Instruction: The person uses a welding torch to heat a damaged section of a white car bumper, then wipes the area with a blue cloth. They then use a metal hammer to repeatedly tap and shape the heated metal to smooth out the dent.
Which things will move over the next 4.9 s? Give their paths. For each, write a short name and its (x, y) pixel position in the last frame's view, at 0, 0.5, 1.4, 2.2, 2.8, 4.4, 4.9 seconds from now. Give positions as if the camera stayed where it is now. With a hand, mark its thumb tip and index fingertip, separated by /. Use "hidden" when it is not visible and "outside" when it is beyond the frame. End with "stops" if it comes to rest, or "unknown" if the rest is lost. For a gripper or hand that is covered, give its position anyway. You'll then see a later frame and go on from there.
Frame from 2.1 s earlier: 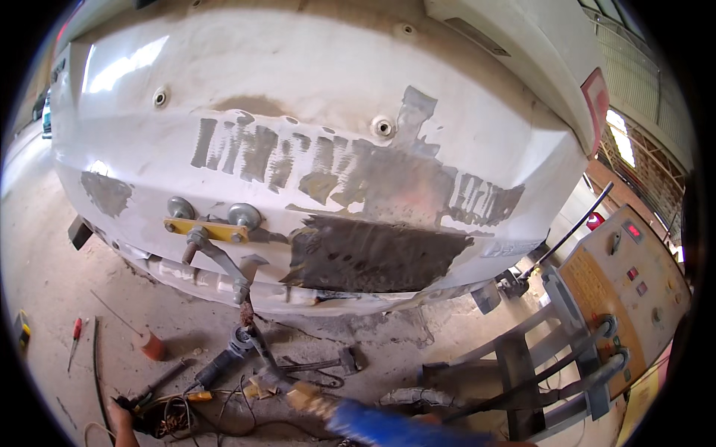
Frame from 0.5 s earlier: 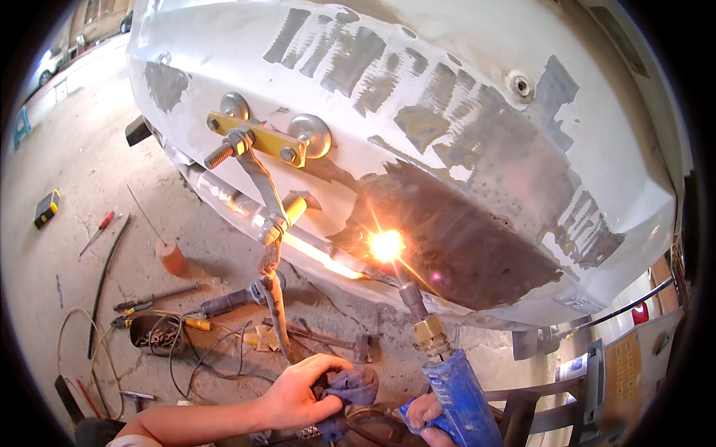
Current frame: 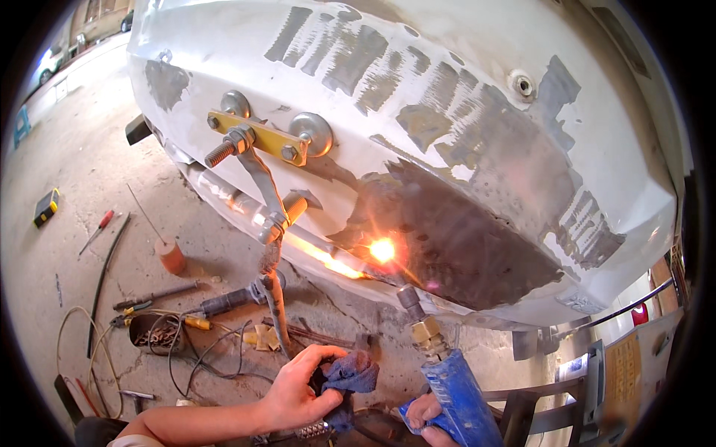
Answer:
blue welding torch gun: (449, 374) (503, 398) (519, 420) (485, 408) (462, 384) (517, 413) (523, 427)
blue cloth: (348, 379) (384, 307) (382, 261) (383, 274) (379, 282) (426, 254) (423, 271)
left hand: (337, 389)/(339, 356) (365, 333)/(368, 294) (360, 292)/(374, 245) (362, 303)/(377, 257) (357, 302)/(372, 265) (406, 286)/(428, 244) (400, 288)/(428, 253)
right hand: (420, 430)/(424, 419) outside/(463, 436) outside outside/(442, 444) (442, 425)/(429, 426) outside/(464, 446) outside

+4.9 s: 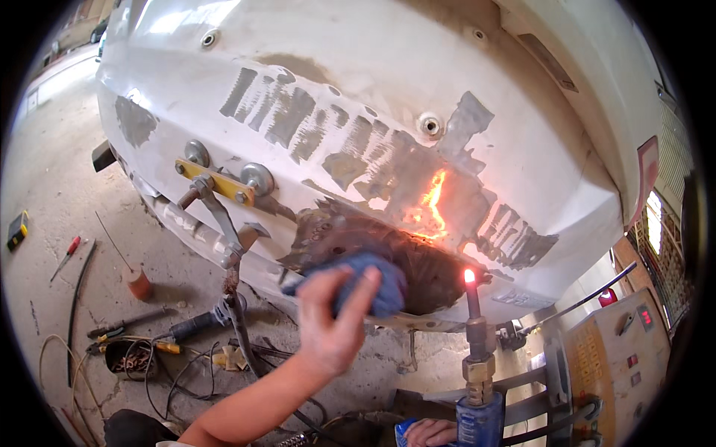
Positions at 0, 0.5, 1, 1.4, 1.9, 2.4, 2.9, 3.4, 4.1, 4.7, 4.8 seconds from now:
blue welding torch gun: (479, 416) (472, 416) (466, 414) (449, 407) (411, 382) (405, 381) (404, 378) (463, 405) (480, 417) (485, 427) (485, 429)
blue cloth: (364, 285) (368, 303) (375, 304) (364, 311) (342, 310) (340, 309) (339, 308) (350, 256) (377, 302) (341, 260) (346, 263)
left hand: (347, 300)/(366, 269) (356, 315)/(381, 289) (355, 315)/(379, 286) (352, 326)/(380, 300) (325, 328)/(344, 297) (332, 327)/(344, 298) (331, 329)/(345, 297) (341, 290)/(345, 247) (357, 312)/(379, 283) (339, 289)/(355, 255) (352, 288)/(370, 263)
right hand: outside/(429, 446) outside/(425, 445) outside/(420, 445) outside/(401, 441) (374, 433)/(383, 415) (374, 431)/(383, 419) (406, 411)/(385, 417) (424, 432)/(411, 421) outside/(422, 443) outside outside

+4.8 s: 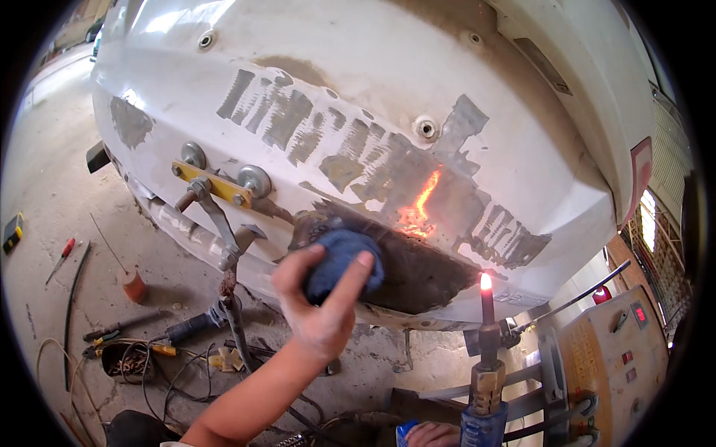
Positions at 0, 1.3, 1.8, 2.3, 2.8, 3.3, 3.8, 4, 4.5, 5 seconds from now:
blue welding torch gun: (483, 425) (426, 399) (415, 388) (418, 389) (419, 389) (456, 411) (463, 413) (465, 416) (463, 411) (451, 404)
blue cloth: (342, 264) (338, 303) (317, 298) (319, 299) (318, 297) (375, 304) (370, 286) (359, 272) (377, 295) (372, 310)
left hand: (348, 288)/(367, 263) (326, 322)/(345, 297) (308, 322)/(317, 289) (322, 309)/(318, 290) (320, 308)/(319, 287) (363, 311)/(385, 293) (355, 296)/(380, 276) (359, 289)/(382, 269) (370, 305)/(398, 287) (368, 324)/(398, 305)
right hand: outside/(423, 444) outside/(395, 425) (413, 432)/(394, 419) (417, 426)/(395, 417) (416, 433)/(400, 418) outside/(409, 434) outside/(411, 437) outside/(411, 436) outside/(408, 436) outside/(405, 432)

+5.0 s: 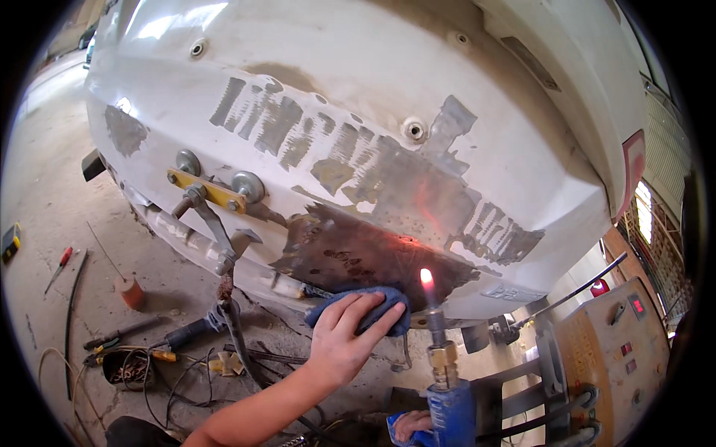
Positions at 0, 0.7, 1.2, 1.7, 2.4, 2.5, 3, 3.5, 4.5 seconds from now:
blue welding torch gun: (450, 401) (405, 382) (413, 383) (431, 391) (479, 406) (480, 406) (482, 408) (468, 404) (412, 382)
blue cloth: (367, 311) (321, 302) (321, 303) (321, 289) (383, 295) (381, 295) (366, 281) (336, 254) (331, 306)
left hand: (364, 325)/(393, 305) (306, 324)/(321, 295) (314, 312)/(319, 295) (315, 298)/(316, 275) (367, 303)/(389, 281) (372, 304)/(389, 281) (350, 299)/(367, 268) (340, 283)/(353, 249) (311, 331)/(329, 297)
right hand: outside/(405, 431) (385, 431)/(388, 418) (418, 401)/(387, 411) (437, 412)/(399, 417) (449, 446)/(427, 427) outside/(430, 429) outside/(431, 433) outside/(423, 436) (409, 421)/(382, 416)

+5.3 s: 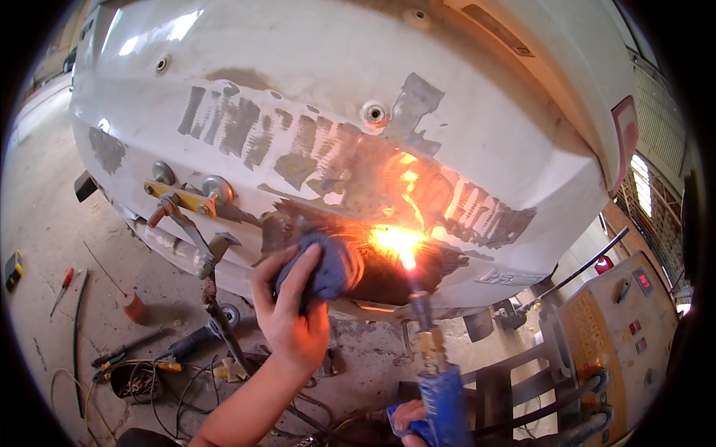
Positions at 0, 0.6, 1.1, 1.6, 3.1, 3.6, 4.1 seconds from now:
blue welding torch gun: (441, 388) (488, 406) (500, 406) (500, 406) (515, 406) (298, 435) (198, 403)
blue cloth: (322, 266) (383, 288) (401, 308) (389, 316) (393, 296) (215, 405) (105, 367)
left hand: (315, 293)/(322, 259) (378, 300)/(402, 274) (402, 316)/(436, 298) (396, 317)/(426, 301) (384, 301)/(414, 283) (204, 410)/(234, 404) (96, 374)/(99, 355)
right hand: (449, 411)/(403, 418) outside/(433, 425) outside/(447, 430) outside/(449, 431) (449, 444)/(449, 429) outside (224, 435)/(226, 410)

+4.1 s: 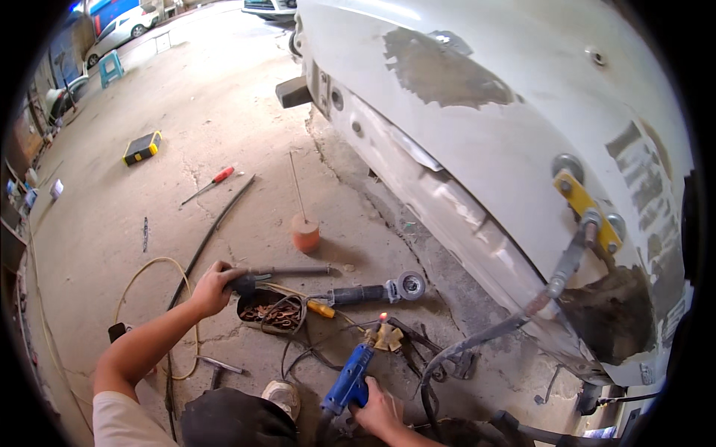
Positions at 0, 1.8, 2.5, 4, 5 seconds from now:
blue welding torch gun: (356, 369) (390, 367) stops
blue cloth: (242, 284) (251, 269) stops
left hand: (227, 289)/(244, 273) (606, 342)/(626, 299) (596, 333)/(600, 276) (614, 325)/(642, 272) (590, 334)/(622, 287)
right hand: (351, 403)/(368, 378) outside/(376, 426) outside/(389, 424) (373, 440)/(374, 423) (349, 424)/(349, 421)

